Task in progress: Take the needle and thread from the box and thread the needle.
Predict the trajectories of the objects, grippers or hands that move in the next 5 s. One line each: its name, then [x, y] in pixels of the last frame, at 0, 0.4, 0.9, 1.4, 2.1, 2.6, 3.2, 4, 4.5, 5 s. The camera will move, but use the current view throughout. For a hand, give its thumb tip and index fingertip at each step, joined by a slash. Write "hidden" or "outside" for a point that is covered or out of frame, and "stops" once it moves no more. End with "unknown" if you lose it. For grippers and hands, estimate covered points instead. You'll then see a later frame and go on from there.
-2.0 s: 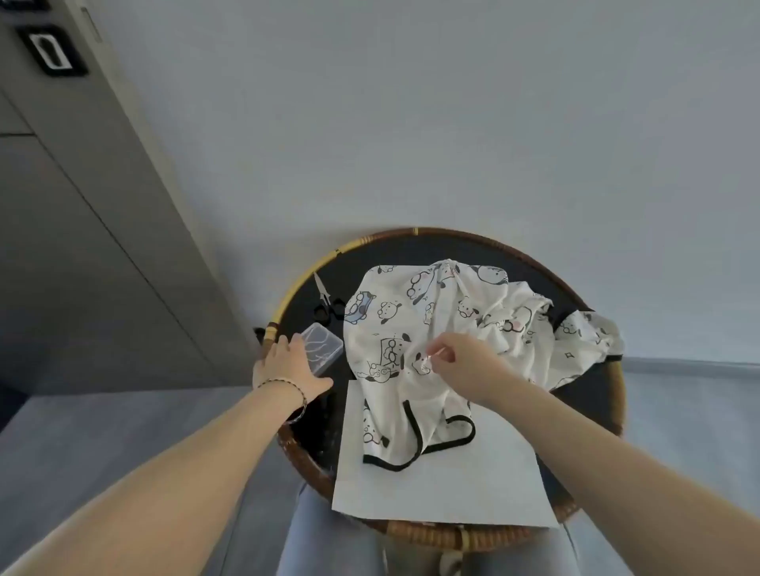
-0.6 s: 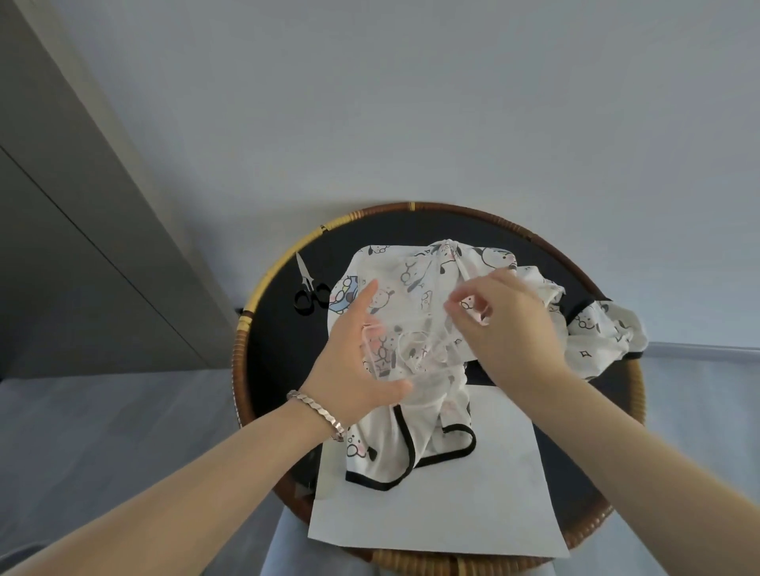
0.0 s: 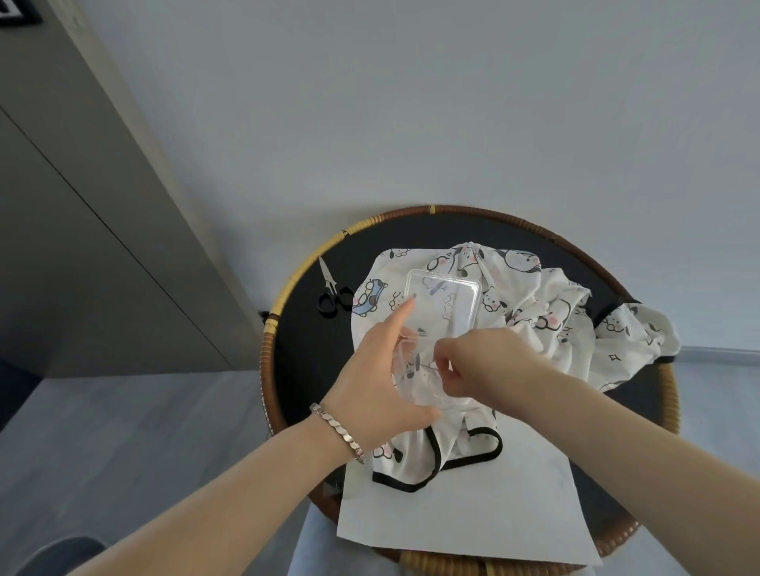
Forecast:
clear plastic hinged box: [433, 336] [312, 312] [309, 340] stops
white thread: hidden [459, 345] [465, 372] [491, 412] [480, 413] [464, 404] [447, 395] [446, 383] [437, 383] [449, 385]
sewing needle: hidden hidden hidden [480, 377] hidden hidden [424, 367] [428, 372] [430, 374] [443, 378]
left hand: [448, 402]/[418, 290] [350, 350]/[293, 295] [387, 342]/[371, 312] [457, 390]/[460, 401] [445, 370]/[457, 371] [441, 370]/[450, 373] [415, 359]/[428, 365] [444, 379]/[450, 384] [429, 351]/[436, 361] [462, 370]/[464, 386]
right hand: [442, 355]/[434, 351] [460, 309]/[459, 322] [450, 347]/[441, 372] [473, 374]/[476, 396] [437, 389]/[435, 388] [426, 373]/[426, 383] [475, 378]/[457, 380] [453, 399]/[439, 384] [438, 398]/[447, 381] [444, 394]/[439, 403]

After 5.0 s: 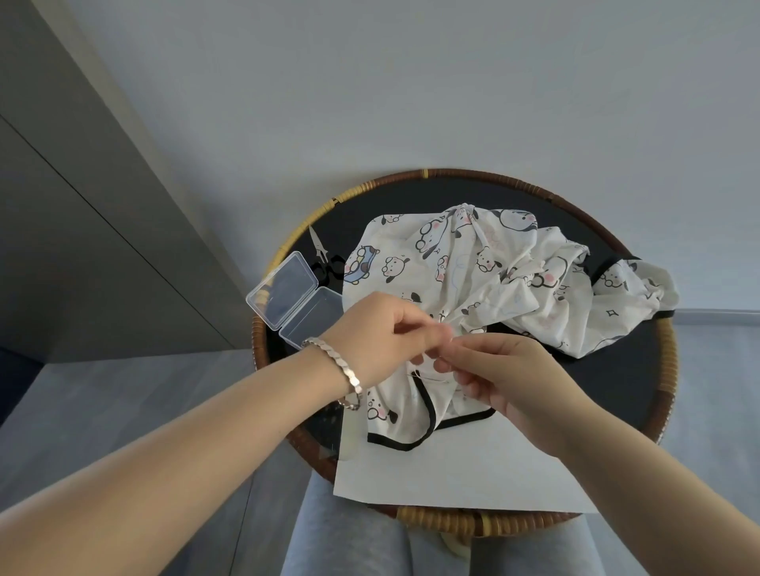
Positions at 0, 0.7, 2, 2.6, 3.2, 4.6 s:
white thread: [440, 342] [457, 345] [477, 343] [480, 347] [474, 350] [461, 360]
sewing needle: [434, 335] [453, 340] [470, 351] hidden hidden [464, 358]
left hand: [453, 325]/[455, 342] [452, 345]/[459, 346] [462, 352]/[473, 359] [474, 358]/[482, 367] [464, 364]/[468, 371] [483, 373]/[479, 336]
right hand: [435, 350]/[430, 360] [454, 343]/[451, 343] [470, 340]/[475, 336] [471, 350]/[475, 346] [463, 361]/[468, 356] [465, 357]/[462, 358]

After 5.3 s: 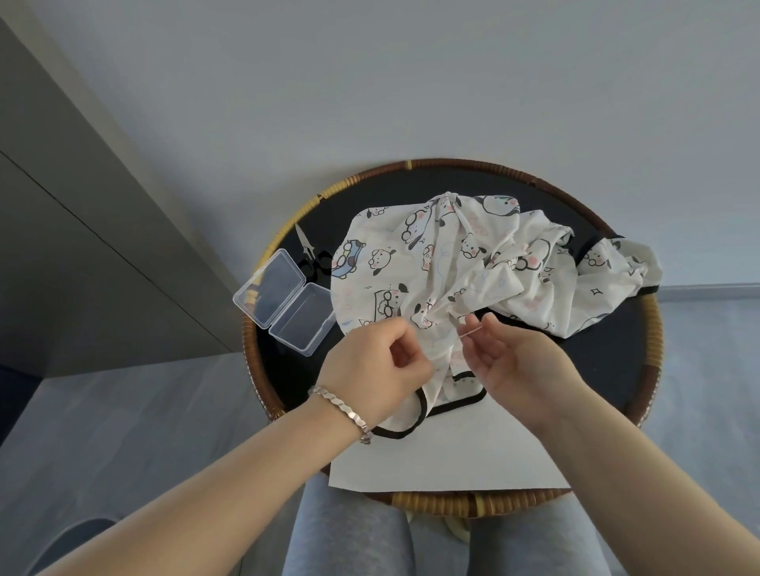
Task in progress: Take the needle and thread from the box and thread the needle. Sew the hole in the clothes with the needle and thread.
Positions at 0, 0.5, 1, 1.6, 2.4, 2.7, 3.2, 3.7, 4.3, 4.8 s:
white cartoon-print garment: [456, 276] [456, 276] [460, 275] [457, 275] [485, 301] stops
white thread: [445, 341] [450, 319] [552, 325] [497, 327] [502, 309] [505, 301] [448, 424] stops
sewing needle: [471, 331] [523, 317] hidden hidden hidden hidden hidden hidden hidden hidden
left hand: [422, 360]/[416, 367] [351, 319]/[354, 313] [451, 327]/[445, 319] [409, 339]/[411, 340] [445, 363]/[441, 340] [435, 384]/[441, 382] [444, 382]/[442, 369] [436, 368]/[424, 346] [460, 368]/[444, 364] [454, 361]/[455, 345]
right hand: [477, 317]/[474, 316] [530, 323]/[531, 320] [595, 257]/[590, 281] [495, 281]/[493, 266] [482, 348]/[516, 336] [480, 350]/[525, 337] [462, 365]/[504, 347] [468, 365]/[511, 345] stops

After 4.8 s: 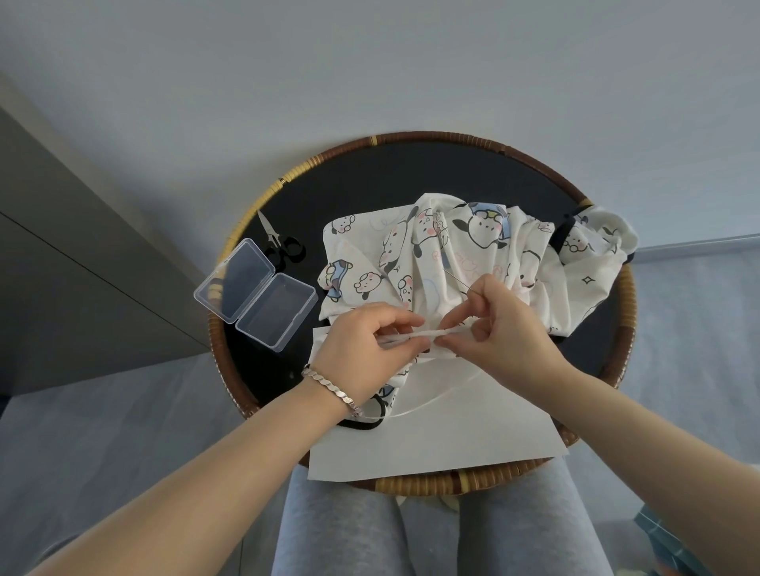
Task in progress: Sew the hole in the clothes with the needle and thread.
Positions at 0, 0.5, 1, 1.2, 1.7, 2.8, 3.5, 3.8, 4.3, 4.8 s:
white cartoon-print garment: [449, 278] [451, 277] [451, 278] [451, 279] [450, 279] [452, 278] [453, 272] [432, 275] [447, 281] [445, 271]
white thread: [427, 403] [417, 405] [412, 407] [411, 407] [408, 409] [425, 403] [438, 398] [439, 374] [457, 312] [438, 318]
sewing needle: hidden hidden [429, 349] [426, 349] hidden hidden hidden [474, 274] hidden hidden
left hand: [428, 340]/[428, 323] [420, 331]/[421, 330] [417, 327]/[416, 324] [416, 329]/[417, 325] [422, 340]/[428, 343] [425, 315]/[427, 319] [433, 313]/[432, 317] [431, 316]/[435, 322] [418, 316]/[420, 323] [417, 320]/[419, 326]
right hand: [438, 340]/[482, 316] [471, 317]/[470, 359] [443, 350]/[426, 361] [441, 347]/[424, 358] [430, 341]/[409, 355] [429, 319]/[437, 330] [438, 298]/[430, 304] [468, 241]/[455, 241] [455, 248]/[445, 252] [424, 311]/[419, 316]

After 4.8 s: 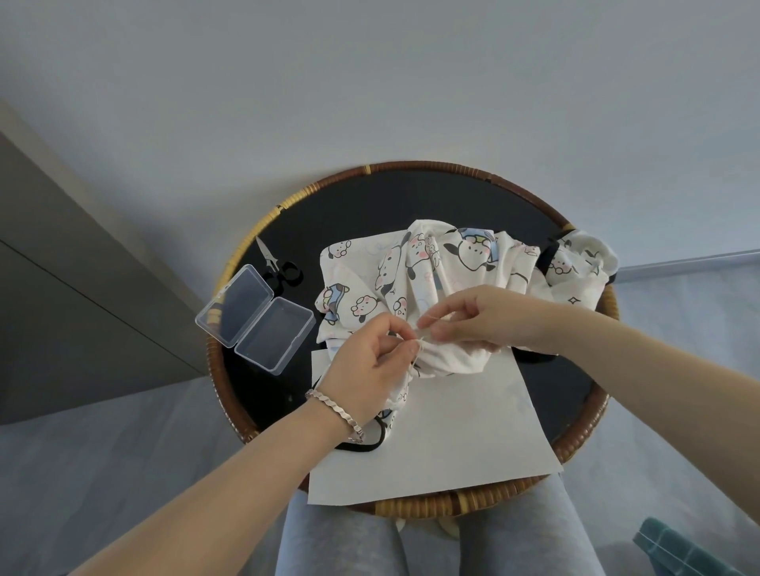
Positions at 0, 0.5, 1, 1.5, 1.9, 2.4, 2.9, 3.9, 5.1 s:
white cartoon-print garment: [439, 295] [436, 298] [417, 296] [418, 294] [422, 294] [434, 297] stops
white thread: [433, 340] [435, 317] [413, 333] [411, 345] [412, 354] [412, 364] [420, 349] [438, 317] hidden
left hand: [413, 341]/[415, 347] [414, 342]/[417, 348] [396, 349]/[399, 346] [396, 350]/[403, 345] [397, 356]/[407, 353] [407, 354]/[411, 351] [426, 360]/[431, 362] [424, 333]/[414, 351] [404, 333]/[401, 345]
right hand: [420, 333]/[415, 338] [456, 276]/[456, 287] [429, 310]/[420, 322] [421, 321]/[408, 330] [422, 334]/[408, 342] [417, 346]/[404, 357] [429, 346]/[416, 352] [428, 332]/[423, 328] [422, 334]/[427, 341]

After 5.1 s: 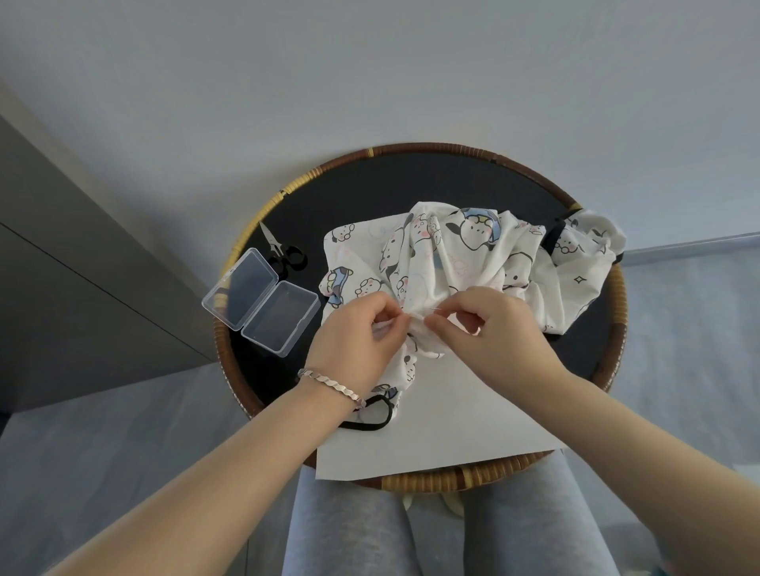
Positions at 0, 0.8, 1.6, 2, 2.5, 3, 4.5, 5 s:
white thread: hidden hidden [460, 314] [423, 316] [434, 310] [436, 313] [453, 384] [429, 360]
sewing needle: hidden hidden hidden hidden [402, 343] [404, 345] [415, 323] [425, 322]
left hand: [408, 313]/[405, 324] [387, 292]/[381, 302] [407, 318]/[402, 325] [397, 327]/[401, 332] [393, 329]/[396, 328] [393, 328]/[394, 329] [414, 333]/[417, 340] [420, 325]/[420, 333]
right hand: [426, 312]/[431, 320] [416, 361]/[416, 354] [440, 320]/[451, 320] [456, 313]/[426, 314] [410, 353]/[398, 359] [412, 351]/[400, 362] [413, 343]/[412, 346] [417, 298]/[410, 309]

